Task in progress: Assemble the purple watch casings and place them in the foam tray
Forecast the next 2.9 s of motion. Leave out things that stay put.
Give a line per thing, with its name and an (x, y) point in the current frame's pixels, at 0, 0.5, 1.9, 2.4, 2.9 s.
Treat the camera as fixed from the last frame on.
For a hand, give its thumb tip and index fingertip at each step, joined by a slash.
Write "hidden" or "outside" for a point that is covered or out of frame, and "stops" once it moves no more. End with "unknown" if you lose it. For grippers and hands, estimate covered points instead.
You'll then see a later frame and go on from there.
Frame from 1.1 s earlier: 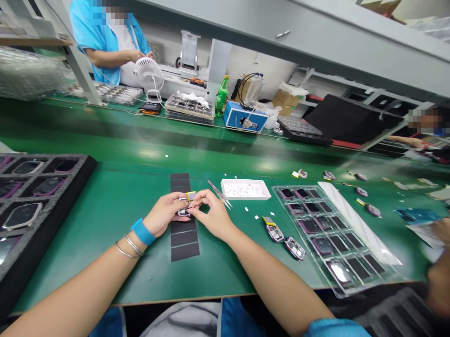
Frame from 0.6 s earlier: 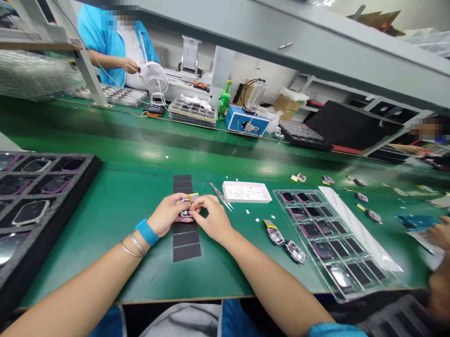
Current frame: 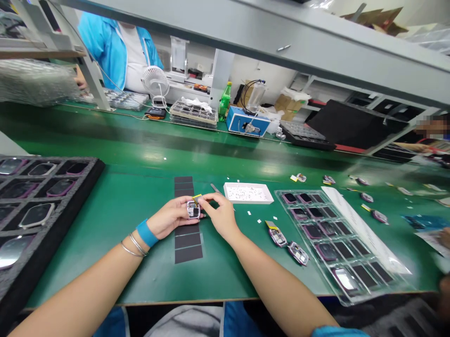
purple watch casing with yellow-taped battery: (193, 209) (191, 205) outside hidden hidden
left hand: (198, 213)/(199, 201) (189, 204)/(196, 197) outside outside (12, 190)/(4, 173)
right hand: (201, 200)/(200, 201) (194, 207)/(187, 207) unknown

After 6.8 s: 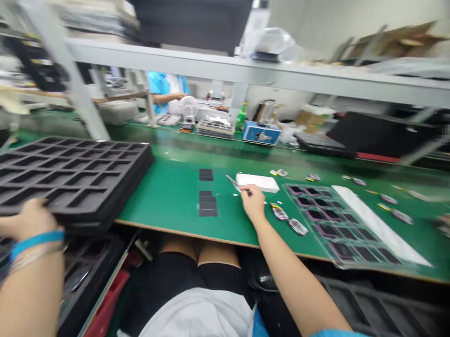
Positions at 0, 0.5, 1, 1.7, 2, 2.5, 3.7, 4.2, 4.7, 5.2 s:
pale watch casing with yellow-taped battery: (282, 173) (278, 167) (270, 166) (212, 178) (211, 177) (210, 179) (210, 179) (210, 178) (210, 176) (212, 181)
black foam compartment tray: (101, 166) (133, 155) stops
right hand: (244, 191)/(239, 191) (278, 168)/(274, 167) (268, 159)/(271, 158) (212, 183)/(213, 170) (217, 178)/(216, 175) (217, 180)/(215, 181) (214, 181)/(213, 180) (214, 181)/(213, 182) (245, 173)/(242, 174) (215, 176)/(213, 179)

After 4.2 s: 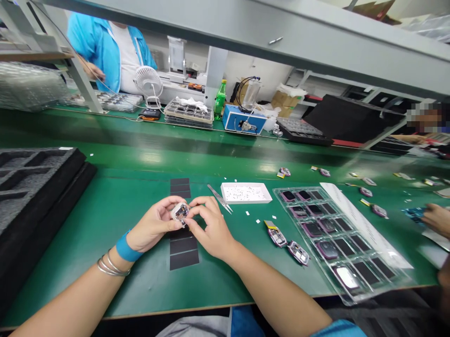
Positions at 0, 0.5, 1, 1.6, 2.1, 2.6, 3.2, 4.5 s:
pale watch casing with yellow-taped battery: (181, 213) (180, 212) (183, 219) (174, 208) (186, 221) (182, 221) (173, 212) (178, 220)
left hand: (183, 223)/(184, 202) (181, 219)/(184, 201) (185, 225)/(191, 207) (175, 211)/(177, 196) (186, 223)/(193, 208) (188, 213)/(189, 211) (178, 204)/(178, 201) (189, 213)/(190, 209)
right hand: (186, 219)/(186, 221) (232, 191)/(228, 192) (187, 212)/(185, 218) (186, 221)/(186, 212) (193, 212)/(188, 205) (189, 210)/(186, 199) (189, 218)/(187, 218) (184, 221)/(191, 213)

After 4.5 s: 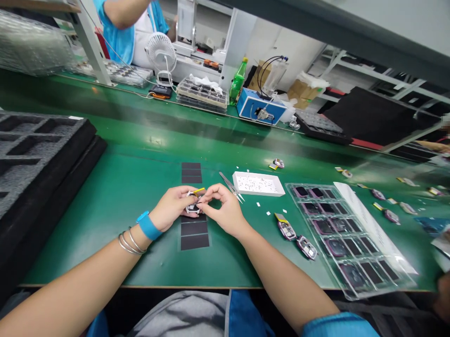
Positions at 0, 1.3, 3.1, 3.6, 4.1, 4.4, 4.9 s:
pale watch casing with yellow-taped battery: (193, 203) (195, 204) outside outside outside outside hidden
purple watch casing with yellow-taped battery: (278, 164) (278, 164) hidden (258, 160) (223, 170) (207, 195) (199, 190)
left hand: (204, 197)/(203, 194) (203, 199)/(205, 192) outside unknown
right hand: (199, 205)/(206, 198) (200, 197)/(196, 199) (249, 163)/(252, 154) (259, 154)/(267, 156) (218, 176)/(221, 161) (203, 198)/(205, 187) (209, 193)/(208, 191)

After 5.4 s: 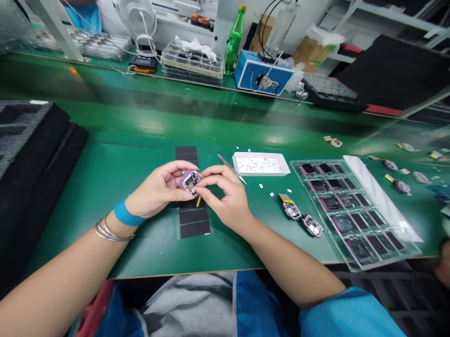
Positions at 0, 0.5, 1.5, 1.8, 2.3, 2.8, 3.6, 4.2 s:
left hand: (196, 197)/(196, 170) (197, 197)/(196, 170) (195, 192)/(196, 168) (197, 190)/(196, 167) (199, 190)/(196, 167) (197, 192)/(195, 167) (199, 193)/(197, 168) (190, 183)/(193, 164)
right hand: (198, 188)/(197, 189) (198, 189)/(199, 190) (205, 181)/(204, 182) (224, 167)/(225, 167) (240, 157)/(235, 159) (205, 182)/(203, 182) (204, 182)/(200, 186) (210, 176)/(207, 164)

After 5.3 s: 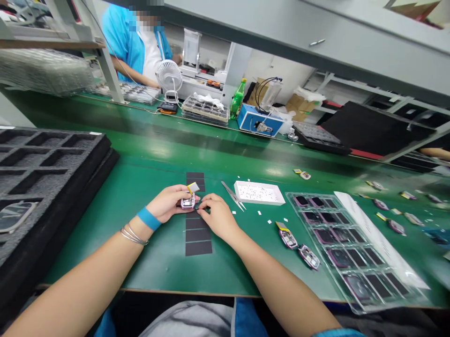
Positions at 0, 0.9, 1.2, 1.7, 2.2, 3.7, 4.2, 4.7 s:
purple watch casing with yellow-taped battery: (188, 200) (193, 204) (195, 206) (195, 208) (200, 205) (182, 199) outside hidden
left hand: (196, 194)/(193, 193) (200, 199)/(197, 196) (203, 201)/(200, 199) (203, 201)/(199, 199) (206, 206)/(204, 197) (189, 197)/(190, 183) outside (204, 217)/(205, 196)
right hand: (199, 210)/(197, 211) (204, 206)/(207, 208) (201, 206)/(206, 204) (200, 209)/(201, 207) (208, 196)/(207, 196) (201, 204)/(204, 185) (203, 204)/(203, 194) (225, 179)/(221, 172)

